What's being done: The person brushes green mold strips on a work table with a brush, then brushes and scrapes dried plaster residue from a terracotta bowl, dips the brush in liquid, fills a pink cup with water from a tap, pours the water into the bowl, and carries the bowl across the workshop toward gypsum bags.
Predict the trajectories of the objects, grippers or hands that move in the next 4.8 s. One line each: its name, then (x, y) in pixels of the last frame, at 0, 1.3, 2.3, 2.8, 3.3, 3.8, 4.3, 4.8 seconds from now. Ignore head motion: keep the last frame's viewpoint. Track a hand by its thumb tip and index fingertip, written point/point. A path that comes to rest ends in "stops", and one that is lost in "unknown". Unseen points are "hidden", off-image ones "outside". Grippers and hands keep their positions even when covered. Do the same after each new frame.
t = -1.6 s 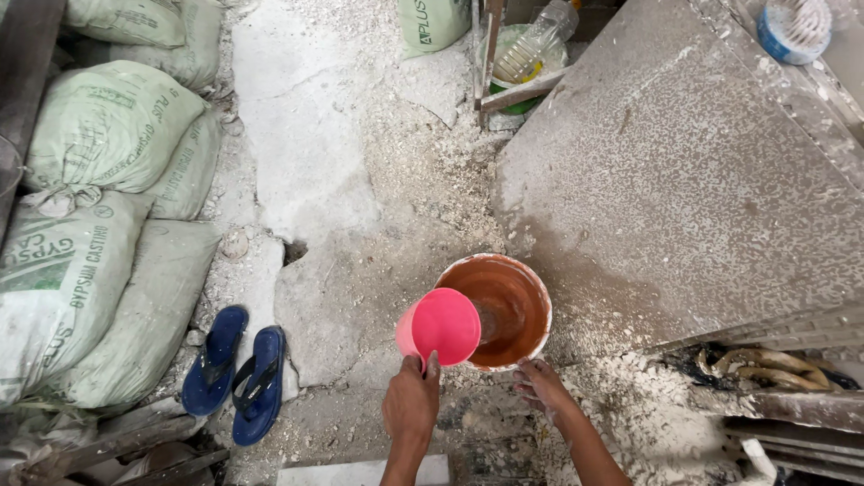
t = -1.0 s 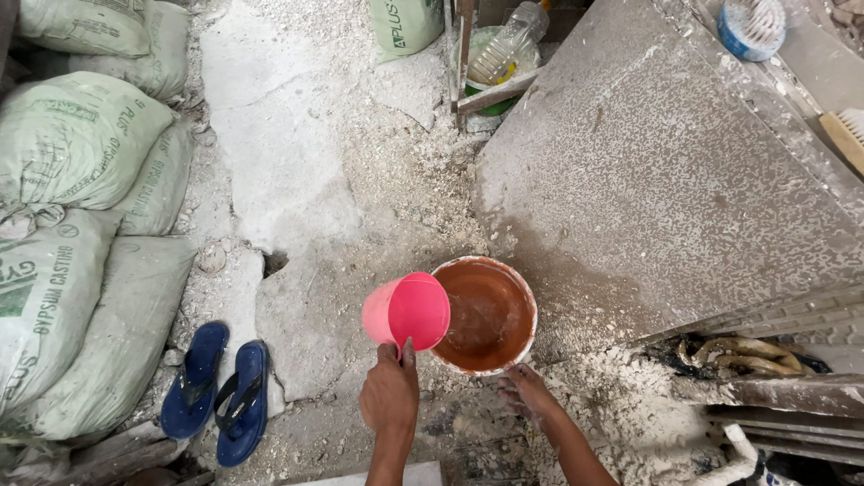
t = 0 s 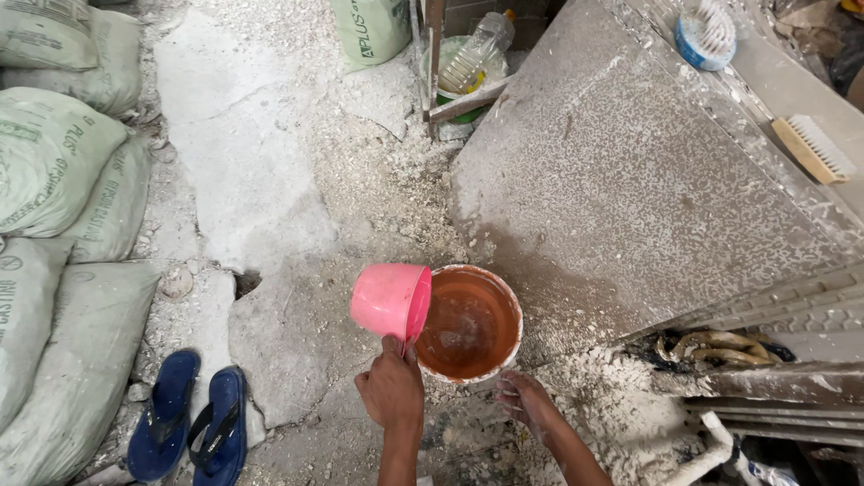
pink plastic cup with handle: (393, 301) (686, 462) (688, 446) (680, 436) (672, 425) (676, 425) (669, 421) (663, 418)
left hand: (410, 345)/(399, 351) (648, 481)/(619, 467) (660, 465)/(645, 456) (652, 457)/(631, 454) (644, 448)/(624, 455) (644, 449)/(629, 462) (638, 446)/(624, 462) (635, 446)/(619, 460)
right hand: (514, 376)/(503, 376) outside/(790, 462) (796, 466)/(783, 447) (797, 466)/(783, 454) (805, 472)/(788, 465) outside/(796, 476) outside/(816, 469) outside/(808, 473)

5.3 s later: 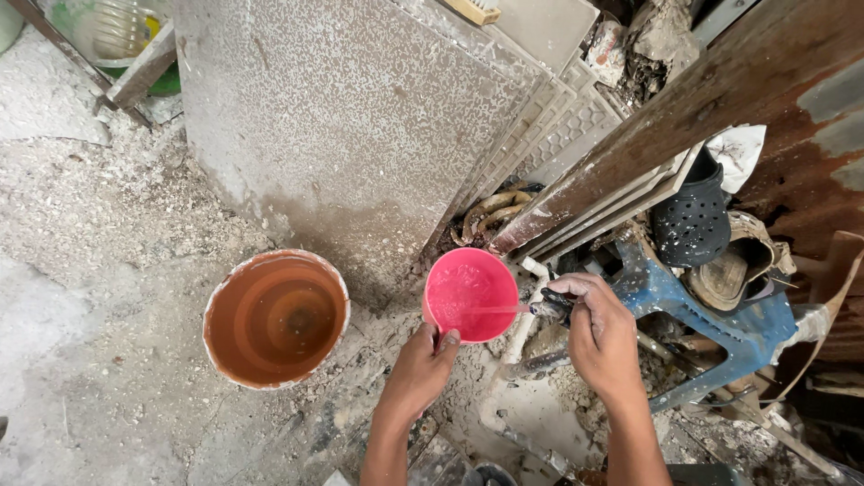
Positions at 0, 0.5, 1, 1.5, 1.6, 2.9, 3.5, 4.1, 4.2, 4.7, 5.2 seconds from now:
pink plastic cup with handle: (471, 294) (467, 294) (464, 294) (362, 290) (335, 294) (511, 10) (580, 30) (580, 30) (580, 30) (580, 30) hidden
terracotta bowl: (275, 319) (275, 319) (275, 319) (275, 319) (275, 319) (275, 319) (275, 319) (290, 340) (288, 357) outside hidden
left hand: (457, 333)/(450, 349) (451, 336)/(448, 353) (446, 334)/(441, 347) (357, 339)/(348, 346) (336, 344)/(327, 351) (411, 72)/(446, 35) (357, 152)/(394, 113) (239, 367)/(230, 378) (236, 403)/(235, 416) unknown
right hand: (585, 306)/(556, 285) (585, 310)/(555, 293) (598, 337)/(578, 343) (474, 375)/(469, 387) (438, 359)/(434, 375) (472, 364)/(462, 365) (431, 345)/(423, 348) (345, 312)/(365, 324) (350, 325)/(366, 333) outside unknown

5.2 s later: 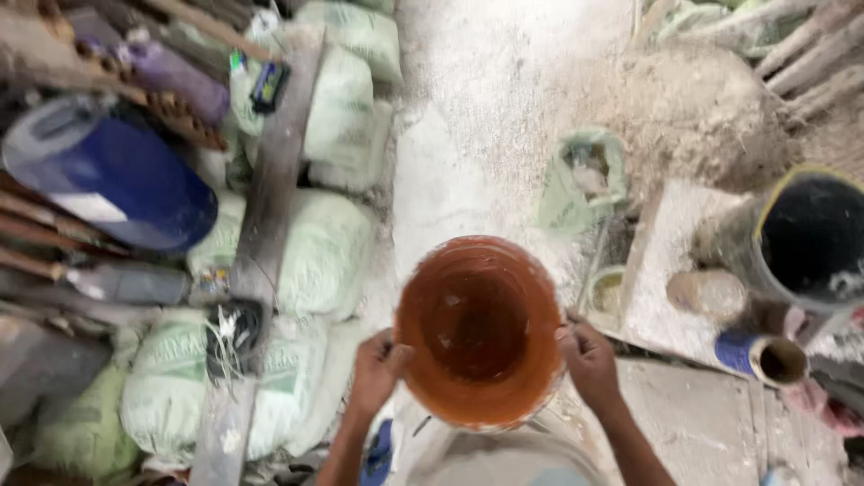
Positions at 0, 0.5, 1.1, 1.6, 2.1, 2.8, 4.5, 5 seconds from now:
terracotta bowl: (481, 332) (554, 70) outside outside outside outside outside outside
left hand: (406, 346)/(412, 344) (482, 105)/(482, 113) outside outside outside outside outside outside
right hand: (561, 327)/(554, 336) (636, 102)/(624, 110) outside outside outside outside unknown

